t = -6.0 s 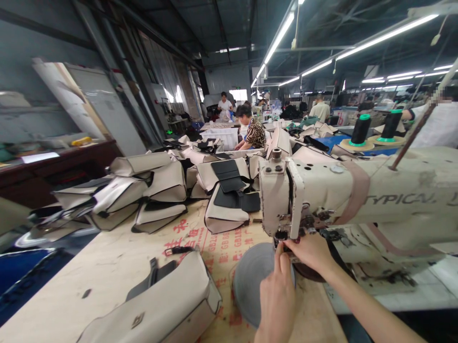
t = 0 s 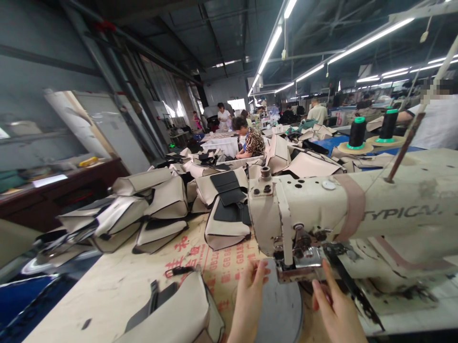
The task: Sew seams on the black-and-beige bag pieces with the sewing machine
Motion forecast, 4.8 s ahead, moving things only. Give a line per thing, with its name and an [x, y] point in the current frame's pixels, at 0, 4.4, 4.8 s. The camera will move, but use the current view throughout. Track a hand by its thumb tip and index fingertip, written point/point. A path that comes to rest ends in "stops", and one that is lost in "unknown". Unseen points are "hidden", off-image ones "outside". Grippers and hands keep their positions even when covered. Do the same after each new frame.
black-and-beige bag: [174, 314] [174, 314] outside

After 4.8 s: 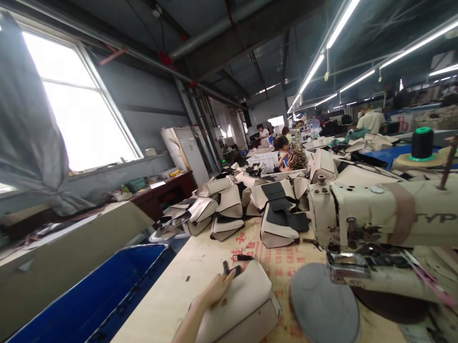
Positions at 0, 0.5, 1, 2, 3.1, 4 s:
black-and-beige bag: [233, 307] [262, 313] [300, 322] [334, 306] [337, 309] [327, 307]

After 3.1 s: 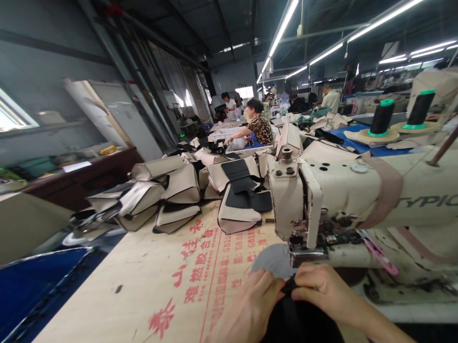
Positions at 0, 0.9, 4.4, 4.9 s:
black-and-beige bag: [295, 316] [284, 318] [258, 277] [247, 283]
right hand: [289, 297]/[308, 307] [285, 283]/[284, 293] [293, 250]/[282, 254] unknown

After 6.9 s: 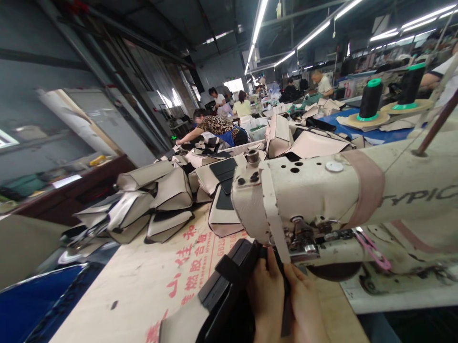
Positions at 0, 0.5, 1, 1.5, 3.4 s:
black-and-beige bag: [220, 299] [221, 299] [219, 304] [220, 302] [216, 310]
right hand: [283, 263]/[275, 265] [282, 262]/[274, 263] [282, 262]/[274, 269] [282, 263]/[278, 272] [353, 290]/[346, 286]

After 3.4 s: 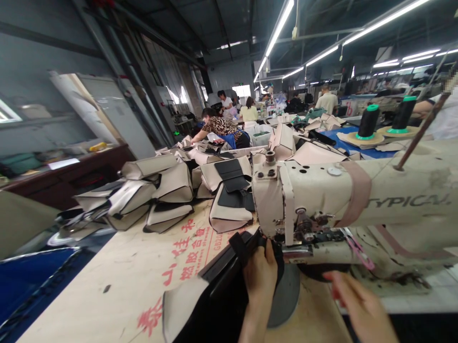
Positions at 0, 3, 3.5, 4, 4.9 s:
black-and-beige bag: [215, 293] [175, 286] [164, 300] [148, 319] outside
left hand: [267, 246]/[269, 255] [218, 243]/[226, 260] unknown

